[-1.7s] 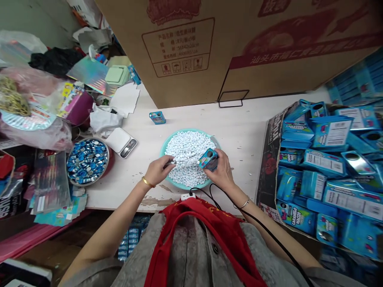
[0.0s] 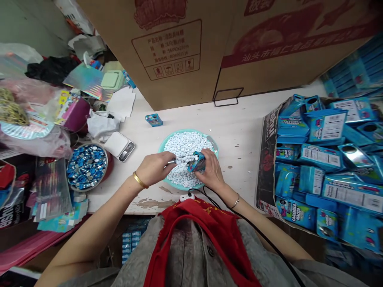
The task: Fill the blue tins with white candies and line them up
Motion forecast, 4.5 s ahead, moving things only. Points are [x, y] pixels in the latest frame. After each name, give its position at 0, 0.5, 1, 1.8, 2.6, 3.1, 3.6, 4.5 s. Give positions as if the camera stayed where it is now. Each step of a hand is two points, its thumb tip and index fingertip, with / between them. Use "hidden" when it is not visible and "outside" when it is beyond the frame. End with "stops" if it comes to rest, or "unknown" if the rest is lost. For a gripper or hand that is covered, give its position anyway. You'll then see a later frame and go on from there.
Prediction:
narrow metal scoop: [181, 161] [167, 160] [182, 165] [183, 156] [154, 110] [167, 122] [170, 184] [178, 164]
blue candy tin: [196, 163] [202, 162] [209, 161] [193, 164] [151, 116] [151, 124] stops
blue candy tin: hidden hidden hidden hidden hidden hidden [248, 153] [212, 154]
left hand: [175, 165]/[175, 162] [161, 165]/[159, 165] [176, 169]/[176, 165] [176, 162]/[171, 159] [151, 111]/[149, 113] [161, 127]/[160, 125] [165, 190]/[165, 188] [174, 169]/[173, 164]
right hand: [196, 169]/[199, 151] [199, 168]/[206, 150] [202, 169]/[212, 151] [187, 172]/[198, 152] [324, 135]/[345, 135] [288, 151]/[307, 142] [255, 149]/[249, 139] [212, 161]/[214, 151]

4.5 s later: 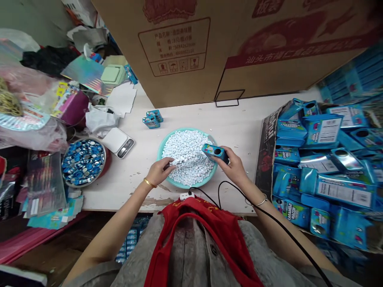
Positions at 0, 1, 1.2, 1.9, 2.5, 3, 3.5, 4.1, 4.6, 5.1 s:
narrow metal scoop: [179, 162] [167, 161] [181, 163] [188, 158] [173, 162] [182, 161] [191, 158] [184, 165] [185, 158] [183, 151]
blue candy tin: [214, 152] [204, 155] [211, 153] [197, 157] [212, 154] [213, 156] [195, 159] [211, 154] [202, 157] [199, 158]
left hand: [175, 166]/[174, 162] [163, 165]/[162, 164] [179, 166]/[179, 164] [180, 162]/[179, 159] [169, 165]/[170, 164] [176, 165]/[176, 161] [183, 160]/[181, 163] [184, 167]/[185, 164] [178, 163]/[178, 159] [172, 156]/[170, 155]
right hand: [214, 159]/[216, 149] [205, 161]/[206, 150] [209, 159]/[212, 148] [202, 163]/[200, 153] [211, 160]/[214, 149] [212, 161]/[215, 151] [201, 165]/[199, 154] [211, 161]/[213, 150] [206, 164]/[205, 153] [203, 165]/[203, 153]

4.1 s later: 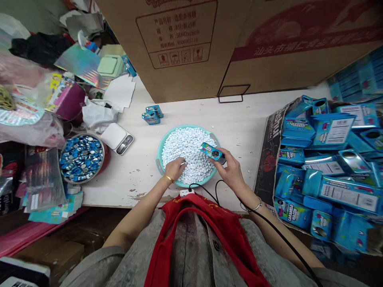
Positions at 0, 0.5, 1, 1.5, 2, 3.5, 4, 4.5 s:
narrow metal scoop: [184, 163] [186, 158] [184, 150] [180, 164] [189, 158] hidden [138, 109] [159, 130]
blue candy tin: [212, 152] [202, 155] [200, 156] [215, 153] [197, 156] [154, 119] stops
left hand: [185, 165]/[185, 162] [178, 163]/[179, 158] [172, 156]/[170, 154] [183, 164]/[183, 162] [180, 163]/[179, 161] unknown
right hand: [213, 161]/[215, 149] [207, 163]/[206, 152] [204, 165]/[205, 152] [215, 160]/[218, 150] [203, 164]/[201, 153] [370, 161]/outside unknown

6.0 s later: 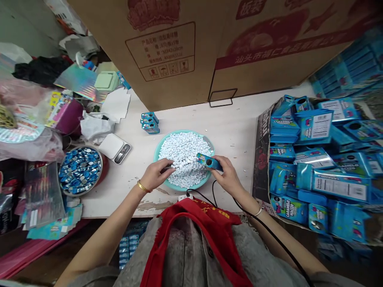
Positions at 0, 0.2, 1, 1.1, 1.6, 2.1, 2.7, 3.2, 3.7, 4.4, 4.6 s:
narrow metal scoop: [181, 163] [185, 164] [177, 167] [182, 163] [181, 162] [183, 161] [178, 166] [184, 164] [168, 163] [182, 162] [185, 162]
blue candy tin: [209, 162] [199, 163] [205, 154] [203, 154] [203, 159] [196, 162] [209, 157] [195, 161] [205, 157] [203, 157] [194, 160]
left hand: [175, 170]/[175, 165] [179, 168]/[179, 165] [176, 170]/[176, 167] [182, 168]/[182, 165] [173, 168]/[174, 163] [173, 166]/[172, 166] [180, 168]/[180, 164] [177, 168]/[176, 165] [165, 167]/[164, 166] [175, 167]/[176, 163] [177, 165]/[175, 165]
right hand: [211, 169]/[211, 160] [206, 169]/[202, 160] [203, 158]/[209, 151] [202, 158]/[207, 150] [207, 165]/[205, 156] [202, 168]/[197, 158] [211, 163]/[212, 154] [204, 168]/[198, 158] [210, 165]/[208, 154] [208, 165]/[205, 155] [202, 167]/[197, 158]

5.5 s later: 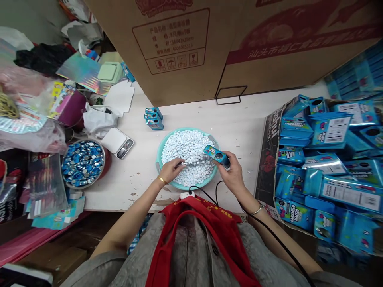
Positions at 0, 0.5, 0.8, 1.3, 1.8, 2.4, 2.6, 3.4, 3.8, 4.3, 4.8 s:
narrow metal scoop: [186, 163] [192, 161] [188, 160] [162, 117] [163, 145] [164, 176] [174, 178] [184, 166] [187, 164] [192, 165] [185, 160]
blue candy tin: [217, 155] [201, 160] [198, 162] [165, 123] [159, 126] [153, 128] stops
blue candy tin: hidden hidden hidden hidden [326, 109] [272, 152] [241, 169] [226, 167] [211, 160] [200, 162] [217, 156]
left hand: [184, 166]/[185, 162] [184, 165]/[181, 163] [182, 167]/[177, 160] [157, 125]/[154, 122] unknown
right hand: [217, 162]/[220, 154] [208, 167]/[205, 156] [202, 168]/[201, 158] [233, 135]/[241, 122] [307, 113]/[350, 102] [301, 146]/[276, 142] [266, 164]/[248, 157] [227, 173]/[228, 164] [216, 167]/[214, 158] [209, 169]/[203, 159] [218, 165]/[219, 156]

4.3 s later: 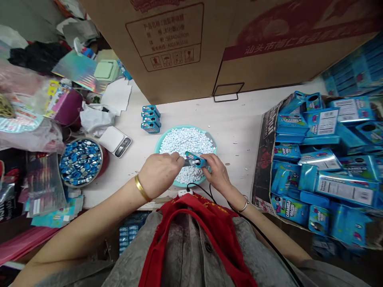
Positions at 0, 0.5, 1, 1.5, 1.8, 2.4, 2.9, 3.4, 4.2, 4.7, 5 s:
narrow metal scoop: [187, 162] [182, 158] [181, 160] [187, 159] [173, 162] [182, 160] [179, 152] [181, 161] [188, 159] [179, 161] [181, 162]
blue candy tin: [196, 159] [212, 154] [204, 156] [197, 159] [207, 154] [205, 155] [200, 156] [212, 153] [198, 158] [205, 154] [212, 153]
left hand: [179, 165]/[178, 168] [180, 162]/[181, 159] [173, 166]/[175, 160] [172, 163]/[173, 163] [168, 166]/[169, 164] [174, 166]/[176, 160] [167, 160]/[167, 158] [184, 163]/[184, 159] [176, 163]/[177, 166] [177, 165]/[178, 163] [185, 163]/[185, 159]
right hand: [205, 166]/[199, 157] [214, 162]/[215, 154] [211, 164]/[208, 154] [206, 166]/[200, 156] [212, 162]/[210, 152] [212, 162]/[209, 152] [209, 164]/[204, 153] [216, 160]/[216, 151] [206, 164]/[201, 154] [211, 162]/[208, 152] [215, 160]/[215, 151]

